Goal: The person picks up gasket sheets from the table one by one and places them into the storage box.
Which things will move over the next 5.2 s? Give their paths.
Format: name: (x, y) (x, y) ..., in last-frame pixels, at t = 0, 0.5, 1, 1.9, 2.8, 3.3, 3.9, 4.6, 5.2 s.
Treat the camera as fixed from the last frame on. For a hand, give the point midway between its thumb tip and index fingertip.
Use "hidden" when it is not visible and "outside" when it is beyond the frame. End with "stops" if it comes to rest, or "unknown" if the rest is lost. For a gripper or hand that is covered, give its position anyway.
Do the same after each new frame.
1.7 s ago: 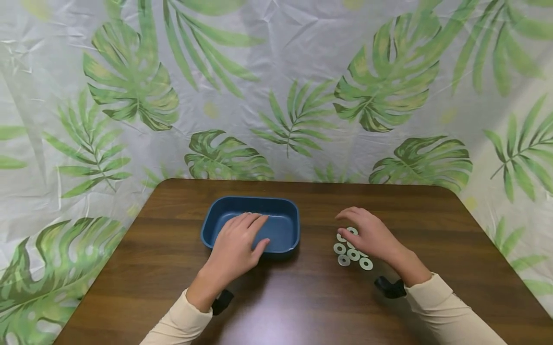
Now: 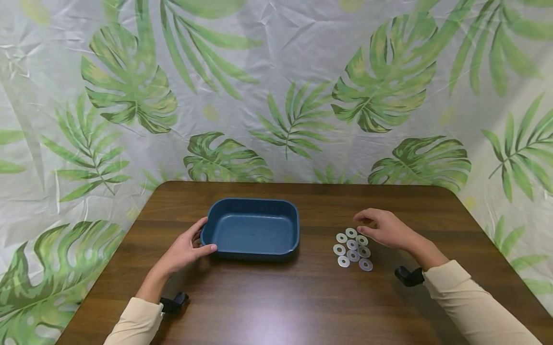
silver ring gasket: (351, 233) (351, 233) (350, 232) (351, 230) (352, 231) (352, 227) (342, 204) (317, 197) (297, 193)
right hand: (359, 224) (355, 227) (352, 231) (352, 230) (352, 231) (354, 227) (344, 205) (318, 197) (300, 194)

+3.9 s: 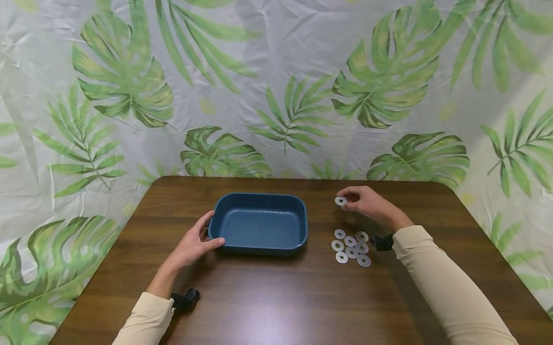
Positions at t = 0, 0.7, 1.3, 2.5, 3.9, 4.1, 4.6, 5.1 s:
silver ring gasket: (340, 200) (316, 194) (296, 189) (263, 203) (263, 223) stops
right hand: (342, 202) (317, 194) (298, 190) (266, 204) (319, 204) (328, 208) (350, 220) (366, 231)

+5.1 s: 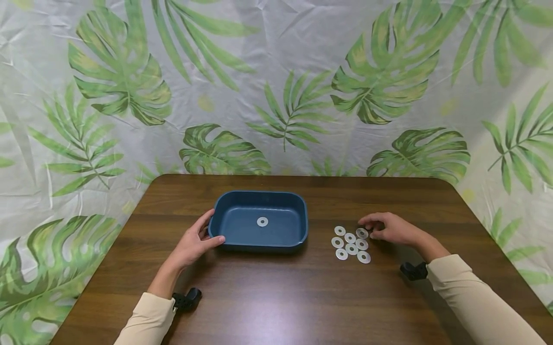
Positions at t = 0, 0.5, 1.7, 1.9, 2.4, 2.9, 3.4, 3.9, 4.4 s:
silver ring gasket: (362, 233) (361, 233) (363, 230) (363, 230) (363, 230) (362, 229) (361, 222) (344, 205) (323, 196)
right hand: (366, 229) (363, 232) (363, 230) (364, 230) (363, 230) (364, 230) (362, 222) (347, 205) (325, 197)

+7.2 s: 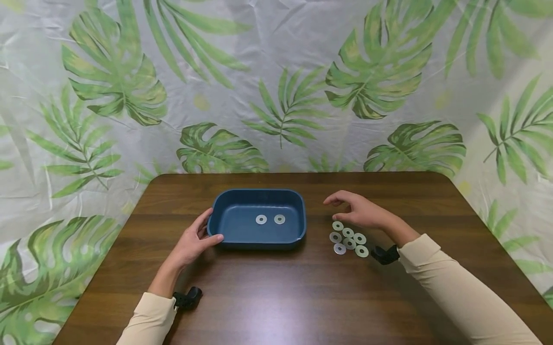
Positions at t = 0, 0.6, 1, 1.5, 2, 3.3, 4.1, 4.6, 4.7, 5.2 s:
silver ring gasket: (359, 239) (359, 239) (359, 239) (359, 239) (359, 238) (361, 236) (361, 231) (352, 214) (348, 212) (325, 204)
right hand: (332, 211) (360, 230) (360, 233) (362, 230) (360, 235) (362, 237) (362, 232) (354, 216) (350, 214) (326, 204)

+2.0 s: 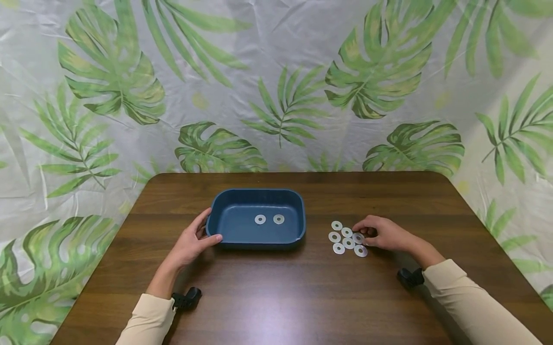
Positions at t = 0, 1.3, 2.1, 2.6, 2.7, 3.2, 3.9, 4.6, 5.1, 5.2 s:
silver ring gasket: (359, 238) (360, 236) (360, 231) (352, 214) (347, 212) (324, 203) (289, 198) (270, 214) (269, 219) (270, 233)
right hand: (359, 235) (361, 236) (361, 231) (353, 215) (349, 213) (325, 204) (291, 201) (273, 216) (272, 211) (273, 207)

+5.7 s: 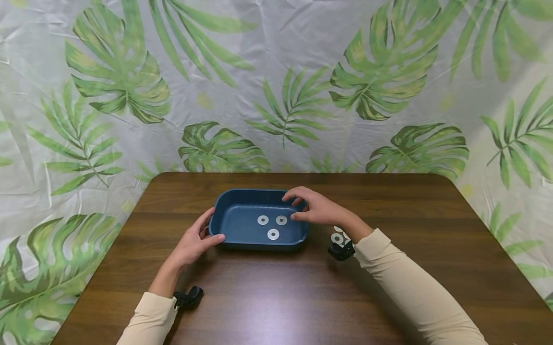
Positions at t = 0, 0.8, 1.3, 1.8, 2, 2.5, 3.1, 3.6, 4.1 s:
right hand: (291, 208) (352, 221) (365, 238) (365, 246) (364, 250) stops

